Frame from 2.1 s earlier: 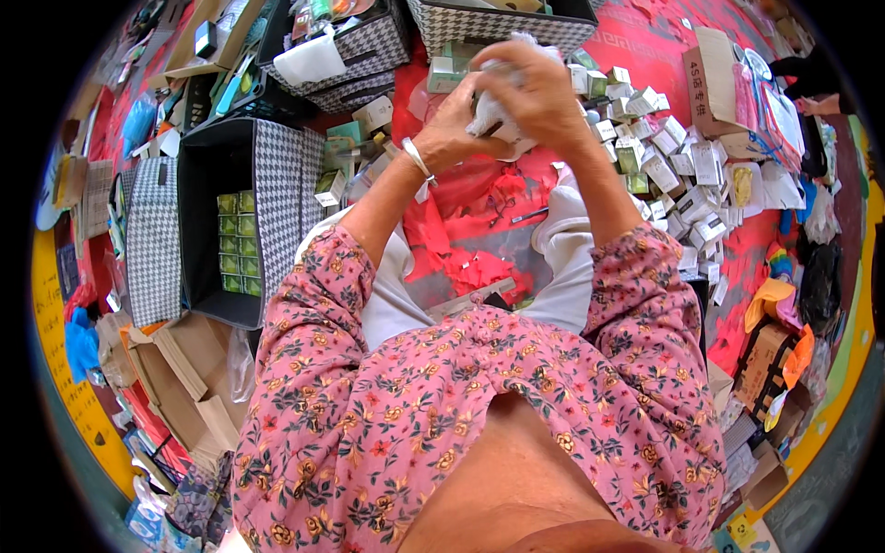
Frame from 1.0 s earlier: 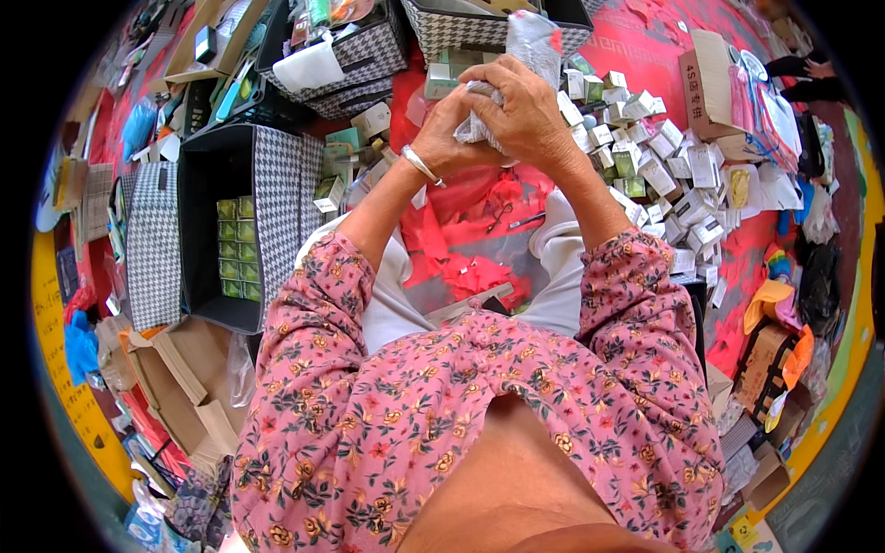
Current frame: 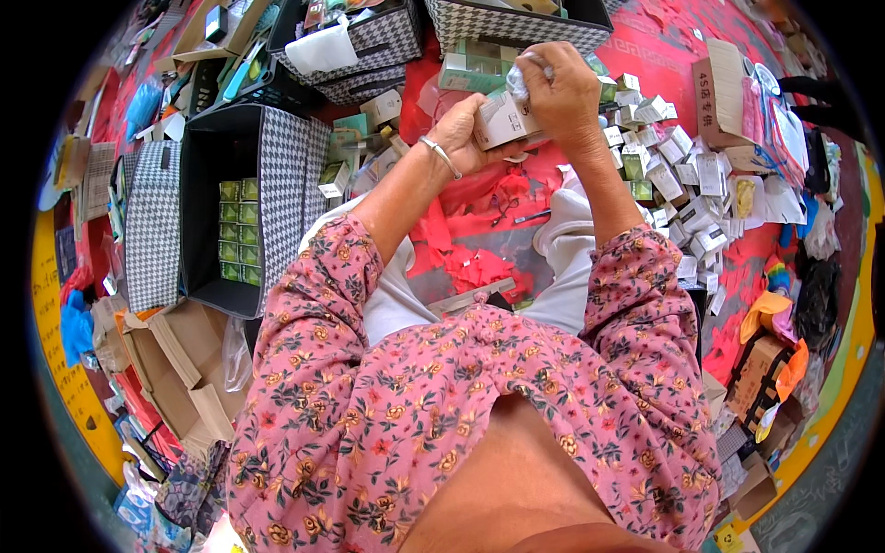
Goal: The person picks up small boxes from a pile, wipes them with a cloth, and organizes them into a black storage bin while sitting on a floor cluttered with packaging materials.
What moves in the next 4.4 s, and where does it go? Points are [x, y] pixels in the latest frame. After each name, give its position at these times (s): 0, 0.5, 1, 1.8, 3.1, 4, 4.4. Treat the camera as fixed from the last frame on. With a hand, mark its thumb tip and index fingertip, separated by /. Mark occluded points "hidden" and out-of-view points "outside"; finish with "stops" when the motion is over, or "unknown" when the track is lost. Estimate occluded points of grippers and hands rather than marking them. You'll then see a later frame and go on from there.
small green and white carton: [503, 119] [487, 89] [497, 92] [488, 82] [514, 66] [461, 63] [205, 174]
grey-white wiping cloth: [523, 80] [564, 99] [527, 142] [567, 97] [537, 144] [495, 121] [532, 146]
left hand: [492, 93]/[518, 100] [460, 84]/[486, 76] [484, 72]/[508, 92] [468, 81]/[472, 40] [502, 77]/[464, 33] [474, 66]/[440, 54] [198, 173]/[197, 182]
right hand: [521, 63]/[527, 59] [548, 59]/[557, 53] [490, 115]/[505, 66] [576, 41]/[563, 53] [546, 46]/[518, 66] [486, 91]/[507, 37] [522, 94]/[526, 77]

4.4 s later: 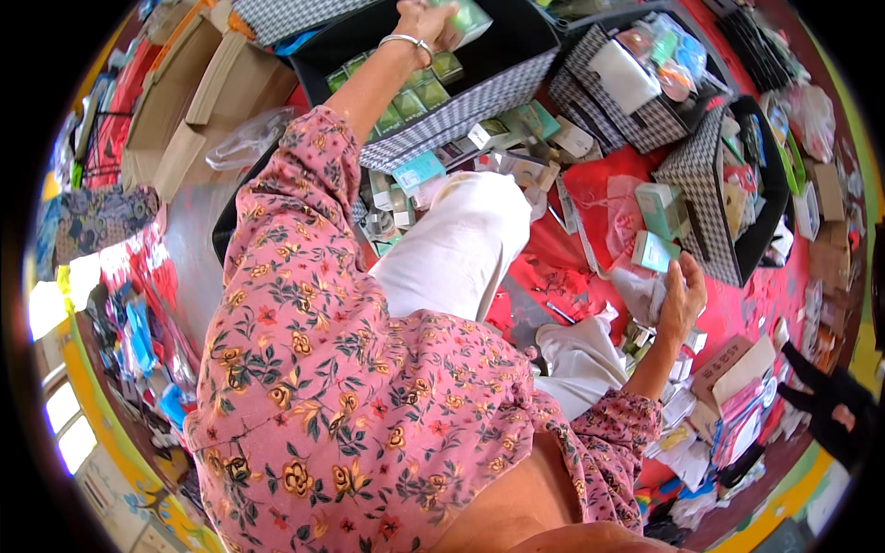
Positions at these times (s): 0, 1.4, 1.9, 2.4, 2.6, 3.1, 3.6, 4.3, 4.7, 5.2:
grey-white wiping cloth: [642, 292] [630, 291] [630, 294] [694, 344] [690, 399] [633, 375] [619, 382] [679, 352] [658, 322] [648, 310]
small green and white carton: hidden hidden hidden hidden hidden hidden [629, 326] [708, 338] [688, 287] [671, 275]
left hand: [464, 13]/[447, 13] [469, 81]/[465, 78] [477, 100]/[479, 95] [493, 42]/[501, 24] [629, 121]/[649, 102] [641, 312]/[639, 302] [625, 334]/[617, 323] [656, 314]/[662, 285] [688, 270]/[685, 260] [690, 250]/[682, 262]
right hand: [675, 265]/[684, 257] [662, 259]/[661, 256] [665, 266]/[663, 263] [738, 353]/[732, 348] [719, 400]/[710, 401] [654, 367]/[659, 364] [623, 335]/[636, 336] [694, 343]/[710, 334] [669, 295]/[698, 284] [681, 283]/[683, 262]

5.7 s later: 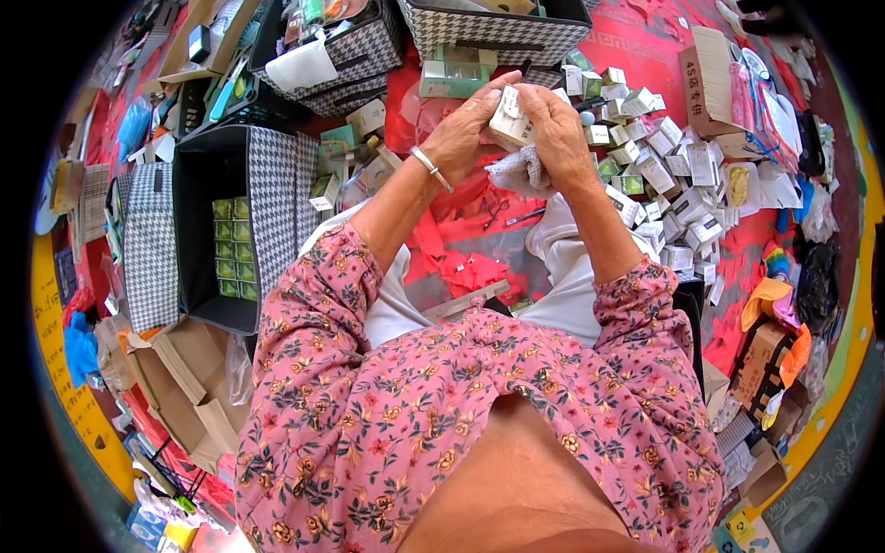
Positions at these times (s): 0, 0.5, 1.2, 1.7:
grey-white wiping cloth: [521, 170] [534, 152] [561, 124] [520, 142]
small green and white carton: [512, 118] [497, 116] [480, 85] [500, 73]
left hand: [492, 87]/[513, 76] [479, 81]/[515, 97] [429, 60]/[478, 54] [460, 71]/[460, 42]
right hand: [522, 92]/[510, 93] [532, 72]/[515, 86] [557, 69]/[546, 79] [503, 86]/[518, 59]

